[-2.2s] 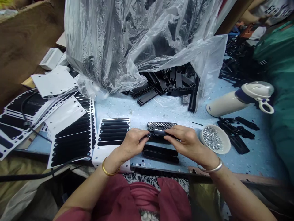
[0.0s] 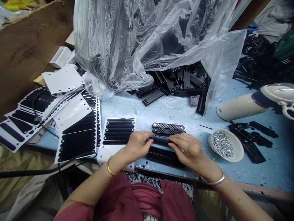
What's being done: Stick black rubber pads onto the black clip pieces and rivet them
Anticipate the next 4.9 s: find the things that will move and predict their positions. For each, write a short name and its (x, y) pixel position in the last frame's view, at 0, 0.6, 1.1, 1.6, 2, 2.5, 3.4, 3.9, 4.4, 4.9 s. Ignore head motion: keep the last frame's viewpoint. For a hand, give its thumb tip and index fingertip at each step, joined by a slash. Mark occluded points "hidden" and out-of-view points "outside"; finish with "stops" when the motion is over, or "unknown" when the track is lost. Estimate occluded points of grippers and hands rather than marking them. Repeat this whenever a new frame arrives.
white sheet of black rubber pads: (118, 141) (118, 141) (118, 141) (118, 141) (118, 141) (118, 141) (115, 164) (117, 160) (117, 138) (118, 136)
black rubber pad: (162, 140) (162, 139) (164, 139) (165, 139) (165, 139) (167, 144) stops
black rubber pad: (116, 142) (116, 142) (116, 142) (116, 142) (116, 142) (116, 142) (113, 168) (116, 160) (188, 122) (172, 138)
left hand: (152, 140)/(155, 138) (152, 140)/(155, 137) (152, 139)/(158, 136) (151, 140)/(158, 137) (152, 139)/(158, 137) (154, 139)/(160, 135) (103, 181)/(108, 172) (107, 174)/(111, 168) (106, 137)/(100, 125) (154, 137)/(158, 135)
right hand: (171, 142)/(167, 141) (171, 142)/(167, 140) (171, 141)/(167, 140) (171, 142)/(168, 139) (173, 143)/(168, 139) (196, 164)/(190, 160) (114, 176)/(111, 169) (114, 165)/(110, 168) (190, 133)/(189, 128) (184, 141)/(183, 142)

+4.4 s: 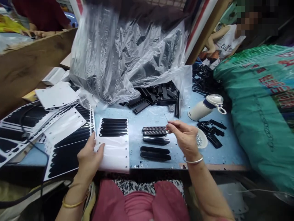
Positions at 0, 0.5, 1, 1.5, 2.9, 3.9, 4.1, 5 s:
black rubber pad: (167, 121) (160, 137) (156, 138) (156, 138) (153, 136) stops
left hand: (104, 143)/(98, 133) (146, 137)/(148, 135) (151, 138)/(151, 134) (149, 137)/(148, 134) (144, 137)/(147, 135) (143, 137)/(146, 136) (144, 137)/(146, 134) (146, 136)/(149, 136)
right hand: (168, 126)/(168, 124) (168, 137)/(168, 138) (164, 140)/(164, 139) (167, 137)/(164, 135) (161, 136)/(159, 134) stops

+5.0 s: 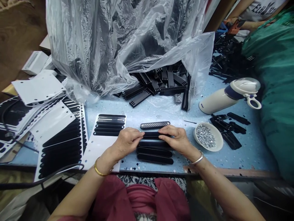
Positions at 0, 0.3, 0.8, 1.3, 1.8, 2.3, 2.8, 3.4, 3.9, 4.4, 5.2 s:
white sheet of black rubber pads: (106, 141) (106, 141) (106, 141) (110, 169) (116, 175) (117, 177) (115, 176) (101, 130) (89, 141) (94, 137) (94, 137)
black rubber pad: (108, 130) (108, 130) (108, 130) (108, 130) (108, 130) (109, 163) (109, 159) (157, 137) (160, 133) (152, 134) (166, 130)
left hand: (142, 136)/(146, 136) (142, 136)/(146, 135) (133, 132)/(135, 126) (83, 185)/(85, 186) (88, 190)/(93, 183) (93, 185)/(100, 180) (85, 172)/(93, 177) (65, 101)/(57, 109) (90, 109)/(90, 109) (144, 135)/(141, 139) (141, 130)/(141, 129)
right hand: (159, 135)/(157, 134) (162, 135)/(159, 132) (129, 181)/(122, 176) (115, 204)/(100, 212) (103, 177)/(96, 173) (101, 176)/(96, 176) (101, 169)/(98, 170) (162, 148)/(162, 141) (160, 139)/(159, 134) (154, 142)/(153, 136) (171, 133)/(168, 130)

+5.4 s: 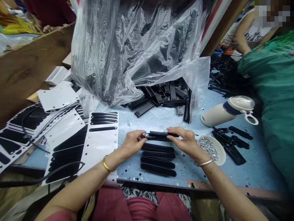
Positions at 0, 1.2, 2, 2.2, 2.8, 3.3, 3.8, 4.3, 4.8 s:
left hand: (145, 139)/(147, 134) (137, 138)/(146, 128) (139, 143)/(152, 135) (139, 143)/(152, 136) (139, 143)/(151, 136) (140, 142)/(153, 136) stops
right hand: (169, 136)/(167, 133) (163, 138)/(161, 136) (163, 138)/(161, 135) (163, 139)/(161, 135) (165, 138)/(162, 136) (171, 135)/(169, 134) (169, 140)/(170, 136) (168, 136)/(171, 139) (164, 134)/(171, 138)

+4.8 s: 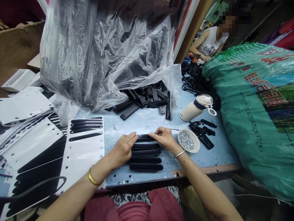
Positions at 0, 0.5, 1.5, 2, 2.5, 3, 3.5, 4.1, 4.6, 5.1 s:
black clip piece: (146, 167) (146, 167) (146, 167) (146, 167) (146, 167) (144, 169) (145, 175) (142, 173) (144, 174) (146, 174)
black clip piece: (146, 160) (146, 160) (146, 160) (146, 160) (146, 160) (145, 165) (146, 169) (143, 167) (145, 163) (146, 160)
black clip piece: (146, 152) (146, 152) (146, 152) (146, 152) (146, 155) (146, 158) (146, 162) (143, 160) (142, 152) (142, 152)
black clip piece: (146, 146) (146, 146) (146, 146) (147, 147) (147, 150) (147, 153) (147, 156) (144, 154) (143, 145) (145, 139)
black clip piece: (146, 138) (147, 138) (149, 141) (148, 142) (148, 149) (147, 148) (148, 150) (144, 148) (144, 138) (140, 122)
black rubber pad: (146, 152) (146, 152) (146, 152) (146, 152) (146, 155) (146, 159) (147, 162) (143, 160) hidden hidden
black rubber pad: (146, 145) (146, 145) (146, 145) (147, 147) (147, 150) (147, 153) (147, 156) (144, 154) hidden hidden
black rubber pad: (146, 137) (147, 137) (149, 141) (147, 141) (147, 144) (147, 147) (147, 149) (144, 148) hidden hidden
left hand: (128, 145)/(141, 136) (128, 143)/(140, 137) (143, 140)/(144, 141) (142, 140)/(144, 141) (146, 160)/(149, 148) (140, 178)/(140, 143) (131, 174)/(136, 148) (127, 175)/(136, 148) (131, 144)/(132, 141) (139, 135)/(135, 132)
right hand: (150, 133)/(156, 136) (156, 128)/(158, 136) (156, 134)/(157, 142) (150, 136)/(155, 144) (150, 146)/(147, 145) (153, 171)/(155, 145) (158, 185)/(159, 153) (157, 172)/(157, 150) (157, 146)/(154, 148) (145, 127)/(152, 141)

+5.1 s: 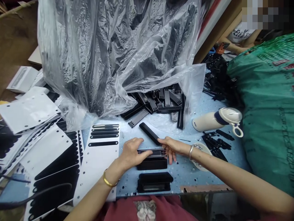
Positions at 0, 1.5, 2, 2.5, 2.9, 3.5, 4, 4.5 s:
white sheet of black rubber pads: (100, 160) (100, 160) (100, 160) (100, 160) (100, 160) (100, 160) (100, 160) (107, 182)
black clip piece: (154, 187) (154, 187) (154, 187) (154, 187) (154, 179) (154, 175) (153, 176) (156, 179)
black clip piece: (155, 153) (152, 149) (152, 149) (152, 149) (152, 149) (152, 149) (154, 159) (154, 164)
black clip piece: (150, 134) (154, 143) (154, 143) (154, 143) (154, 143) (154, 143) (155, 153) (155, 161)
left hand: (149, 149)/(144, 143) (143, 165)/(142, 160) (140, 170)/(139, 164) (139, 177)/(138, 169) (140, 181)/(142, 175) (136, 156)/(136, 146) (143, 152)/(147, 148) (114, 203)/(112, 184)
right hand: (155, 140)/(162, 155) (166, 164)/(165, 159) (170, 171)/(169, 168) (170, 180)/(171, 175) (168, 188)/(165, 181) (174, 162)/(170, 157) (170, 153)/(163, 152) (114, 199)/(106, 195)

